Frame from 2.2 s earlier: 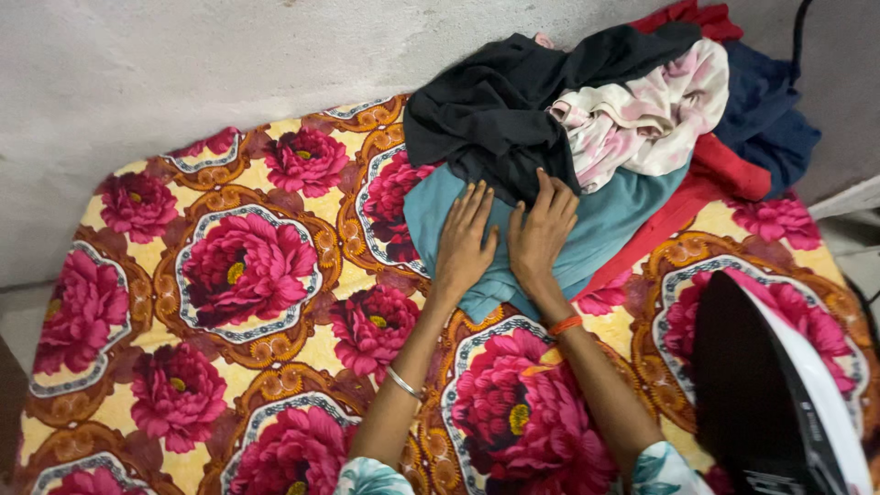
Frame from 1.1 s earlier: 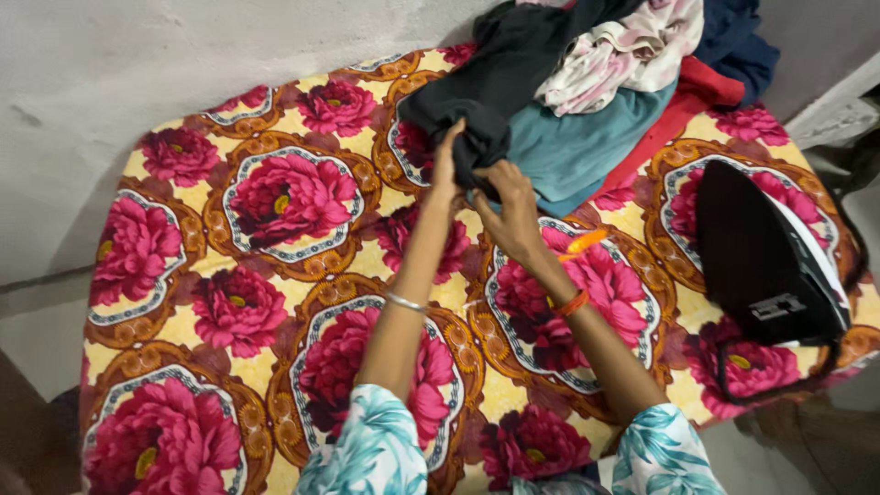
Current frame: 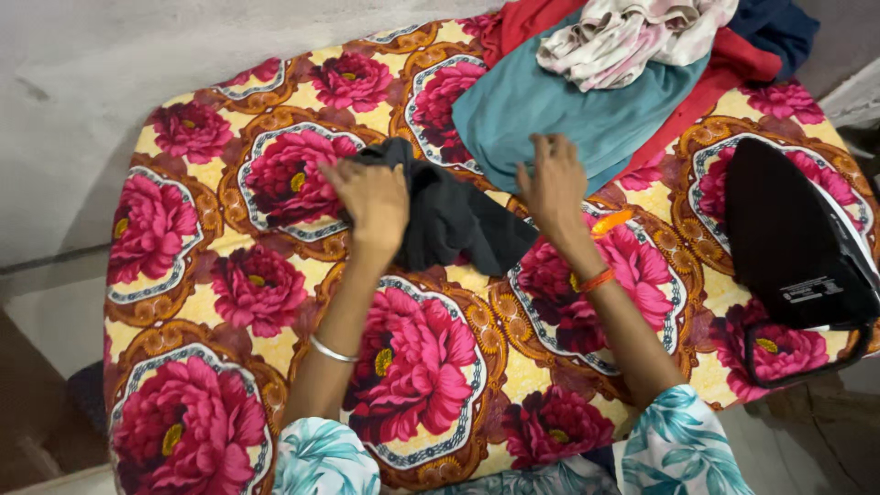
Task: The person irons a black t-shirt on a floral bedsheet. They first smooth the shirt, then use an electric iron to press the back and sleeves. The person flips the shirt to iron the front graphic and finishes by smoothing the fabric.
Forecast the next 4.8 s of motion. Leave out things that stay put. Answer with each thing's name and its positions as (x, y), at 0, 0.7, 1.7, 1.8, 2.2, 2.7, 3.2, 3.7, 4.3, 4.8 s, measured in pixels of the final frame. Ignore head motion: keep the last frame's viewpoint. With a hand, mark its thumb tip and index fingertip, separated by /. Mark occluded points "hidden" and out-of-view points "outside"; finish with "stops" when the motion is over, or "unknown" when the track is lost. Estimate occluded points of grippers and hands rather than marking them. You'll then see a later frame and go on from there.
black t-shirt: (440, 213) (439, 204) (439, 204) (439, 204) (417, 211) (410, 234) (440, 265) (456, 271) (475, 281) (495, 228)
teal garment: (571, 117) (603, 38) (633, 33) stops
left hand: (400, 163)/(366, 173) (575, 74)/(538, 51) (517, 110)/(502, 95) (483, 114)/(465, 100) (384, 184)/(359, 176) (203, 170)/(235, 165) (369, 279)/(374, 303) (444, 253)/(448, 238) (469, 211)/(457, 176) (459, 126)/(420, 85)
right hand: (514, 168)/(528, 136) (665, 29)/(677, 11) (607, 94)/(635, 44) (567, 119)/(589, 74) (458, 222)/(470, 180) (618, 128)/(631, 106) (619, 162)/(593, 155) (538, 225)/(537, 194) (559, 247)/(583, 220) (615, 196)/(606, 194)

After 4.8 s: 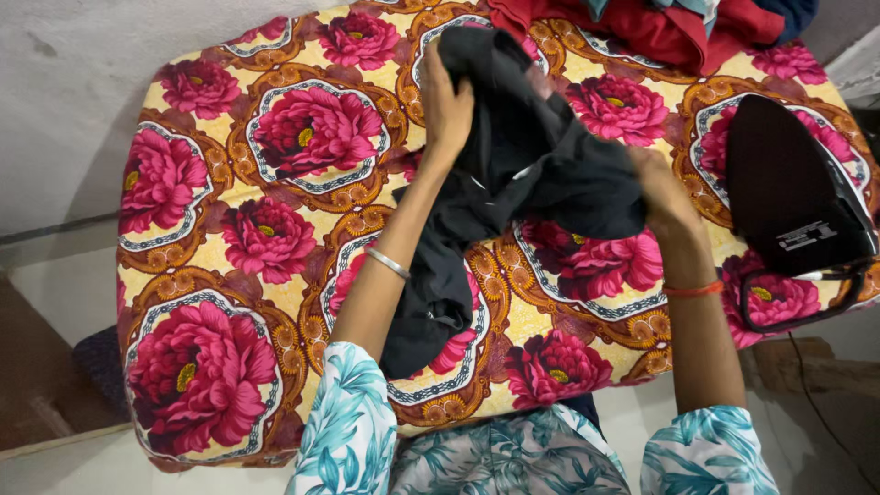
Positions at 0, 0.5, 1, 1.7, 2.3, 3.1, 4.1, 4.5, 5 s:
black t-shirt: (502, 179) (452, 229) (439, 219) (492, 183) (399, 105) (403, 117) (406, 108) (415, 148) (427, 177)
left hand: (470, 81)/(433, 38) (479, 199)/(438, 142) (403, 238)/(375, 198) (419, 184)/(402, 165) (291, 77)/(221, 81) (349, 177)/(365, 179) (417, 180)/(422, 180) (347, 238)/(351, 220) (353, 259)/(348, 238)
right hand: (618, 150)/(610, 151) (515, 151)/(477, 145) (489, 142)/(494, 98) (613, 44)/(623, 35) outside (508, 147)/(503, 153) (513, 130)/(514, 125) (547, 188)/(562, 147) (598, 173)/(594, 176)

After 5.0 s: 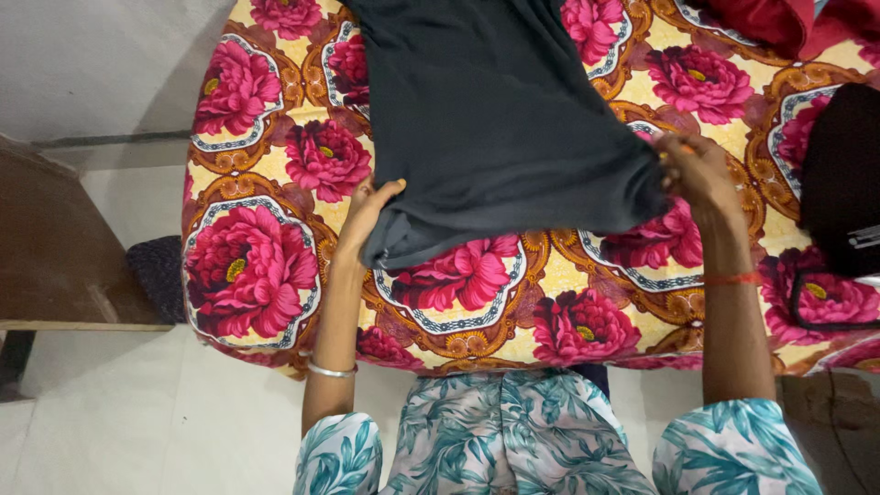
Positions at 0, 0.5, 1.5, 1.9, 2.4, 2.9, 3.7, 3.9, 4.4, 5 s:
black t-shirt: (488, 113) (488, 143) (492, 124) (483, 121) (495, 109) (504, 88) (495, 94) (509, 95) (519, 104) (504, 100)
left hand: (403, 183)/(400, 165) (387, 238)/(370, 214) (391, 36)/(376, 9) (357, 13)/outside outside (547, 156)/(543, 120) (553, 232)/(561, 223) (570, 243)/(574, 240) (552, 257)/(556, 243) (515, 248)/(513, 235)
right hand: (658, 136)/(652, 141) (669, 182)/(675, 168) outside outside outside (615, 121)/(633, 115) (691, 189)/(691, 180) (710, 190)/(710, 184) (651, 240)/(656, 218) (604, 226)/(602, 216)

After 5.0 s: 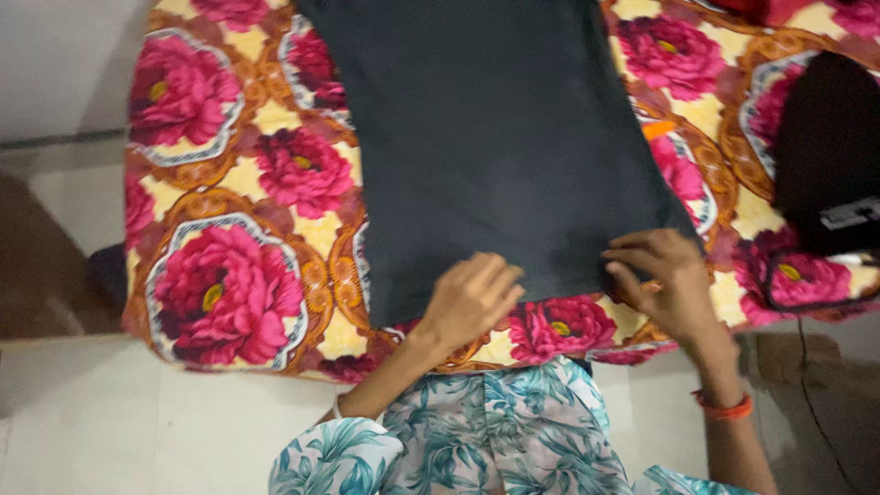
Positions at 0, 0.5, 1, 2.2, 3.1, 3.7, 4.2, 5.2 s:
black t-shirt: (495, 124) (520, 120) (489, 117) (490, 63) (471, 56) (493, 65) (475, 57) (486, 108)
left hand: (513, 291)/(511, 278) (396, 265)/(382, 255) (363, 270)/(344, 286) (280, 73)/(266, 53) (331, 70)/(317, 44) (322, 73)/(301, 45) (333, 73)/(310, 37) outside
right hand: (611, 267)/(609, 255) (421, 300)/(421, 285) (414, 234)/(405, 226) outside outside outside outside outside

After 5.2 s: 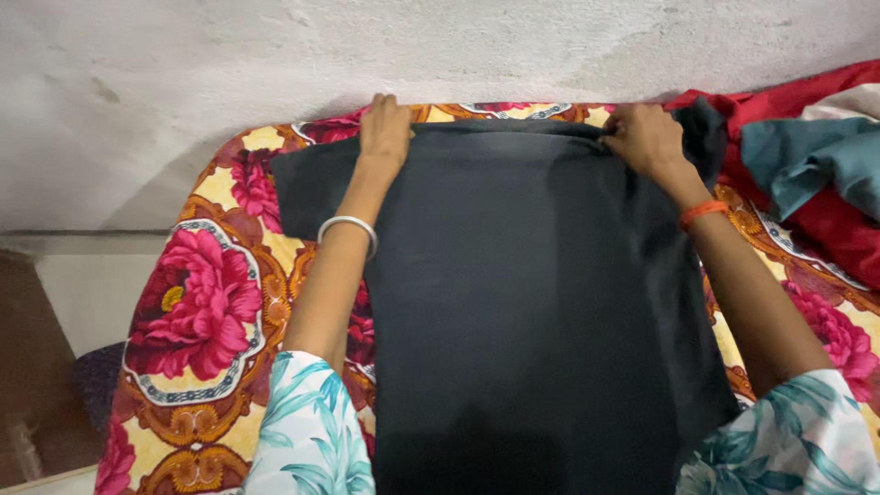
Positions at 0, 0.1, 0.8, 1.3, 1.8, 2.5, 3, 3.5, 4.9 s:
black t-shirt: (529, 309) (528, 302) (523, 298) (509, 292) (531, 292) (537, 288) (537, 288) (537, 288) (519, 288)
teal garment: (818, 162) (818, 162) (818, 162) (818, 162) (818, 162) outside outside outside outside
red garment: (818, 227) (818, 227) (818, 227) (818, 227) (818, 227) outside (876, 190) (863, 209) (863, 210)
white and pink floral garment: (846, 104) (846, 104) (846, 104) (846, 104) (846, 104) outside hidden hidden hidden
left hand: (410, 130)/(404, 117) (402, 121)/(399, 114) (605, 180)/(611, 149) (630, 198)/(636, 159) (661, 184)/(654, 145) (658, 187)/(646, 155) (648, 189)/(626, 180) (654, 176)/(648, 138) (653, 173)/(648, 140)
right hand: (605, 140)/(609, 128) (611, 123)/(618, 114) (694, 132)/(728, 138) (634, 181)/(640, 164) (774, 154)/(790, 148) (719, 161)/(723, 143) (804, 144)/(818, 138) (769, 140)/(775, 142) (740, 162)/(774, 146)

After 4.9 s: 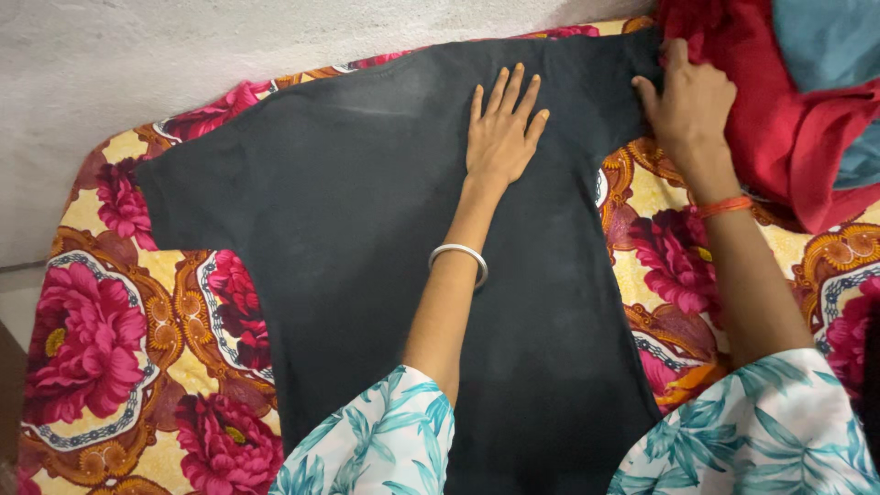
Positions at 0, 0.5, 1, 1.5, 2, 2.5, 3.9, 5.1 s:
black t-shirt: (433, 261) (456, 308) stops
left hand: (546, 112)/(537, 74) (527, 135)/(523, 95) (373, 290)/(343, 247) (361, 136)/(341, 108) (362, 120)/(340, 83) (368, 395)/(330, 347) outside outside
right hand: (639, 81)/(671, 57) (527, 194)/(547, 149) (520, 243)/(550, 191) (419, 133)/(428, 90) (452, 107)/(464, 64) (519, 365)/(529, 307) outside outside

